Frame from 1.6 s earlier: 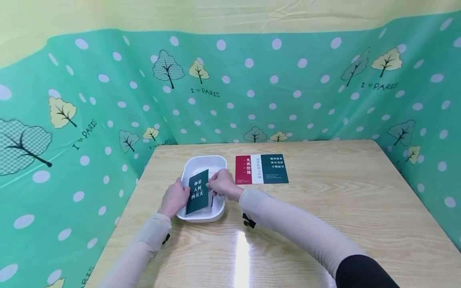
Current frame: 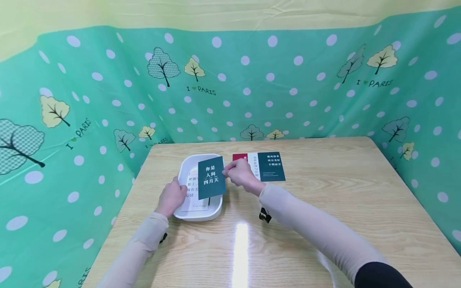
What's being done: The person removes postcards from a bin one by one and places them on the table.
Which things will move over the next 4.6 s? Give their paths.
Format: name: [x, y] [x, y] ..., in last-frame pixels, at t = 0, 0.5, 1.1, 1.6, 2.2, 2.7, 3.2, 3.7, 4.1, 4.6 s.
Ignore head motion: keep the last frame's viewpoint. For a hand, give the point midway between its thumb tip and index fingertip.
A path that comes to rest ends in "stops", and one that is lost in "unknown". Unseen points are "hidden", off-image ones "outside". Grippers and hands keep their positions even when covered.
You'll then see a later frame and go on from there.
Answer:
dark green postcard with large white text (你是人间四月天): [211, 178] [219, 179] [225, 179] [234, 177] [247, 173] [261, 172] [270, 171] [276, 169] [280, 167] [285, 165]
right hand: [220, 173] [228, 174] [235, 175] [244, 173] [259, 169] [272, 169] [281, 168] [288, 166] [293, 164] [297, 162]

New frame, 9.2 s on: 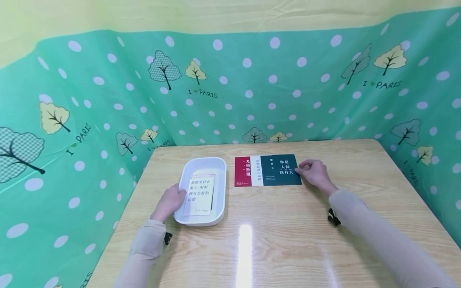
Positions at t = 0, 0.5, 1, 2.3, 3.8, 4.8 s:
right hand: [297, 168] [300, 174] [298, 185] [237, 183] [198, 193] [203, 192]

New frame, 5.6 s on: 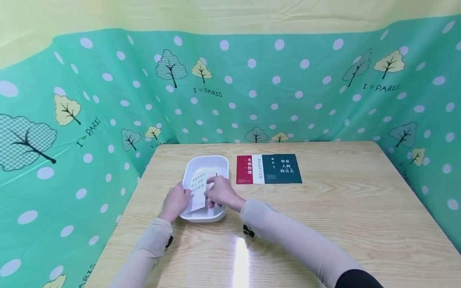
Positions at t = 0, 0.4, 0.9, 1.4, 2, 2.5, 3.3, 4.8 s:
white postcard with three lines of grey-blue text: [200, 190] [199, 190] [200, 188] [200, 188] [206, 184] [213, 177] [229, 171] [260, 166]
right hand: [203, 189] [205, 191] [206, 192] [208, 191] [215, 186] [223, 180] [239, 175] [272, 169]

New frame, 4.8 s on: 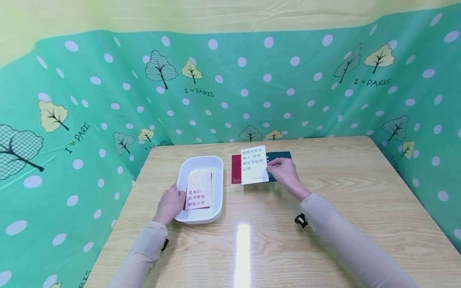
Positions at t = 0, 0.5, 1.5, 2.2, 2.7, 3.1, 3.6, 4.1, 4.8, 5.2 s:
white postcard with three lines of grey-blue text: [254, 165] [265, 164] [285, 164] [294, 163] stops
right hand: [266, 168] [278, 168] [299, 168] [308, 167] stops

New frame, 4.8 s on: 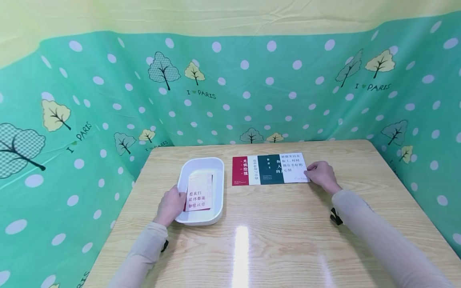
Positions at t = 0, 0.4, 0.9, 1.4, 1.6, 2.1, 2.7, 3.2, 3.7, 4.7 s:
right hand: [306, 172] [306, 172] [305, 172] [304, 172] [304, 172] [302, 165] [278, 148] [232, 147] [206, 167] [204, 182]

